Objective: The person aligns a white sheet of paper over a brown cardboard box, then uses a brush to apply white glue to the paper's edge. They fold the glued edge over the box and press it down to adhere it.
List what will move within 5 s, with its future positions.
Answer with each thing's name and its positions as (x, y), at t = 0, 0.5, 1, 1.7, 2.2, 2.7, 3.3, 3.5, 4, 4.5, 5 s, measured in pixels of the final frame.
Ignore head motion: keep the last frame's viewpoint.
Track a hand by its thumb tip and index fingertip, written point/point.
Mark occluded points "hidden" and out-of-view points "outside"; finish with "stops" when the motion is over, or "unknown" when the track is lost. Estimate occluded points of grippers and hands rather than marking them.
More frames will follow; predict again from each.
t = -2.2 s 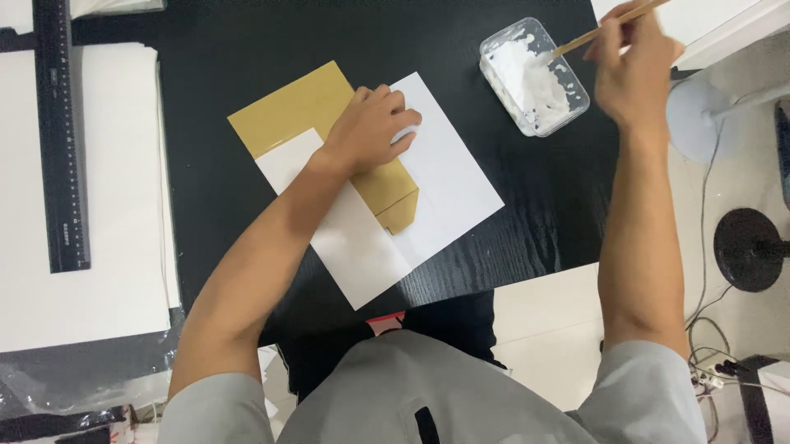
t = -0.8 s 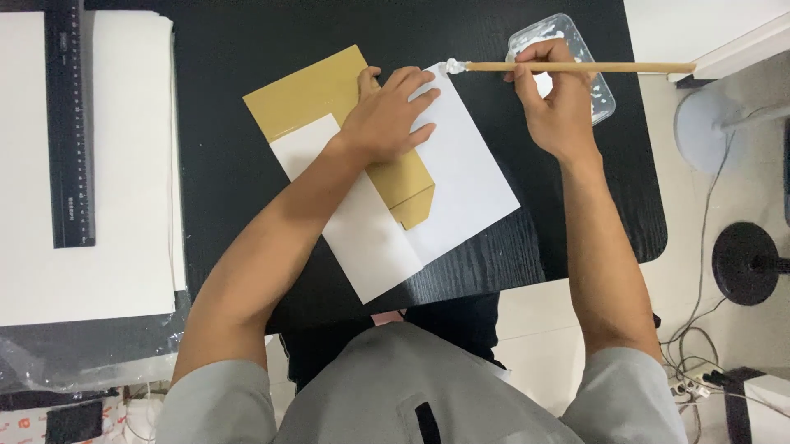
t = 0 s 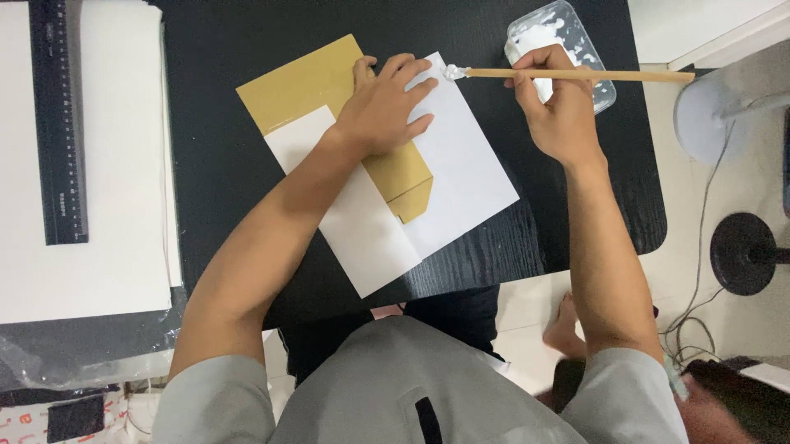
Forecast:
wooden glue brush: (571, 74) (585, 86) (561, 81) (545, 91) (553, 108) (575, 144) (584, 166) (583, 171) (591, 188) (595, 206) (606, 225)
right hand: (517, 72)/(518, 70) (535, 80)/(530, 79) (516, 72)/(518, 70) (503, 79)/(500, 79) (511, 95)/(507, 95) (529, 130)/(529, 130) (542, 145)/(543, 147) (542, 150)/(544, 152) (551, 167)/(549, 169) (554, 185)/(554, 180) (562, 200)/(565, 193)

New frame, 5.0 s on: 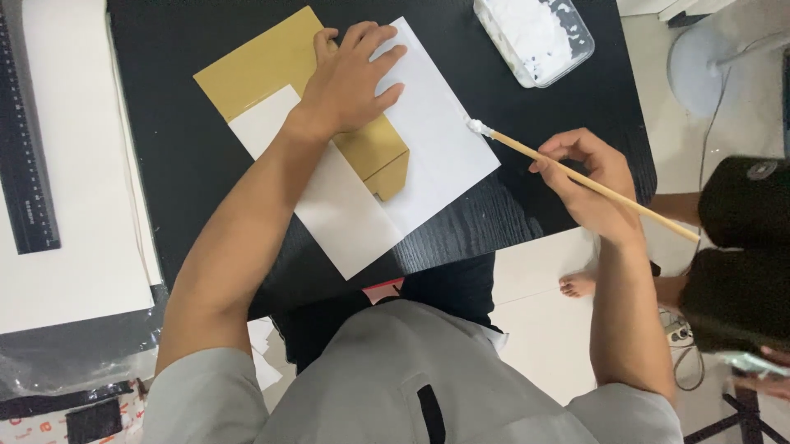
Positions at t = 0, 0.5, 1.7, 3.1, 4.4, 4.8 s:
wooden glue brush: (584, 181) (594, 195) (657, 194) (673, 29) (631, 100) (622, 90)
right hand: (538, 160)/(541, 152) (547, 176)/(542, 169) (606, 188)/(598, 182) (639, 29)/(629, 37) (556, 115)/(553, 125) (552, 106)/(556, 120)

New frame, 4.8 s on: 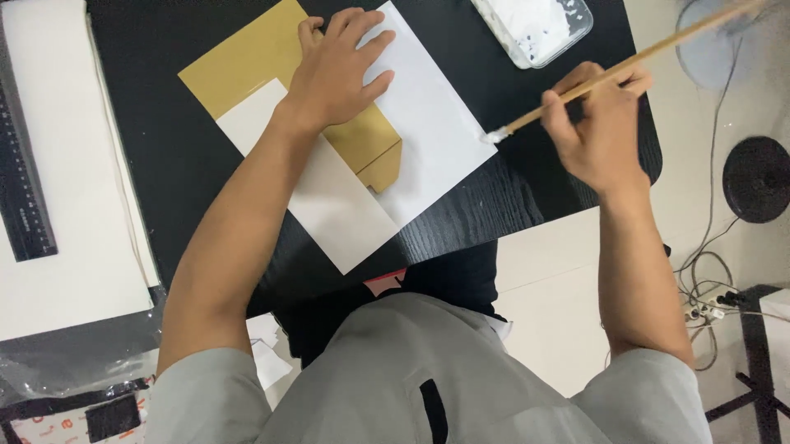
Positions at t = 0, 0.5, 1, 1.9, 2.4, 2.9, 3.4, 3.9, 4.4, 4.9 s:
wooden glue brush: (621, 68) (619, 76) (630, 67) (590, 70) (552, 50) (540, 41) (544, 51) (577, 15) outside outside
right hand: (547, 88)/(553, 103) (535, 82)/(533, 108) (550, 77)/(549, 94) (542, 81)/(540, 105) (526, 45)/(525, 68) (510, 40)/(507, 67) (520, 43)/(521, 74) (505, 26)/(497, 54) outside outside

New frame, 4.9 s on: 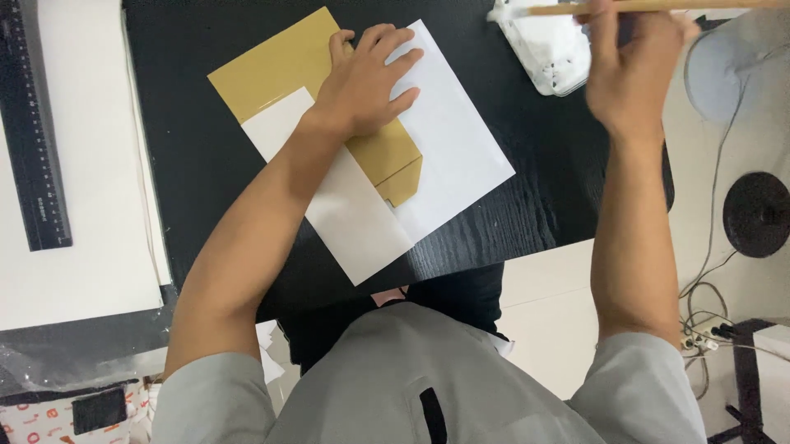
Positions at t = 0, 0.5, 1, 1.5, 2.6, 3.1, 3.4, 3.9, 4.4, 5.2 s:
wooden glue brush: (636, 6) (572, 29) (606, 39) (597, 94) outside outside outside outside outside (499, 2)
right hand: outside/(582, 30) (524, 29)/(514, 47) (531, 49)/(525, 56) (530, 89)/(524, 94) (480, 4)/(477, 13) outside/(477, 10) outside/(480, 5) (474, 3)/(471, 8) outside/(474, 10) outside/(482, 12)

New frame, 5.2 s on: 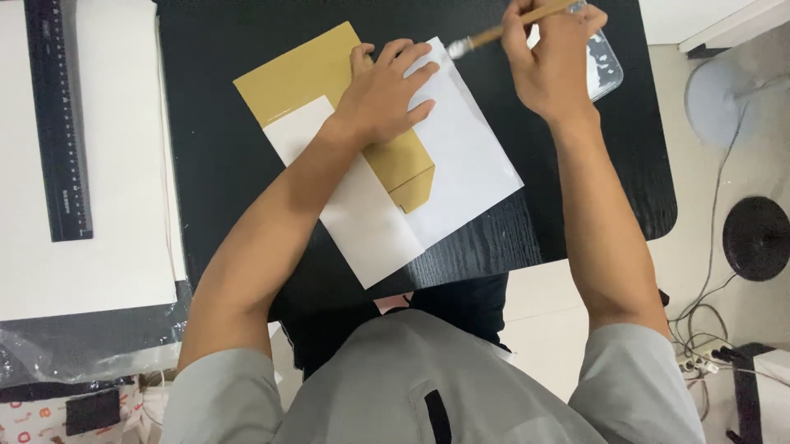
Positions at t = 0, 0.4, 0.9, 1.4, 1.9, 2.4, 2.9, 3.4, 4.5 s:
wooden glue brush: (518, 23) (522, 34) (537, 15) (507, 37) (520, 46) (527, 43) (545, 41) (560, 51) (685, 57)
right hand: (513, 16)/(502, 31) (515, 26)/(505, 41) (520, 13)/(511, 34) (513, 23)/(505, 39) (521, 34)/(512, 48) (521, 35)/(513, 54) (538, 41)/(524, 58) (546, 51)/(538, 66) (662, 42)/(654, 59)

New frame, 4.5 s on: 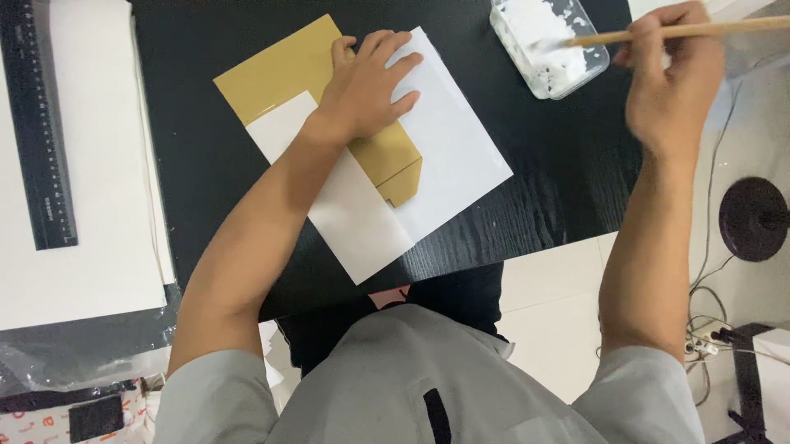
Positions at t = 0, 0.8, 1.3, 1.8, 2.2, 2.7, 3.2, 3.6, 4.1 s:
wooden glue brush: (667, 33) (632, 69) (622, 51) (636, 29) (643, 54) (613, 69) (598, 51) (592, 55) (632, 34)
right hand: (642, 19)/(635, 38) (542, 82)/(546, 96) (534, 63)/(540, 84) (636, 16)/(633, 29) (598, 50)/(598, 65) (527, 81)/(525, 100) (527, 63)/(519, 79) (524, 65)/(520, 82) (627, 30)/(616, 40)

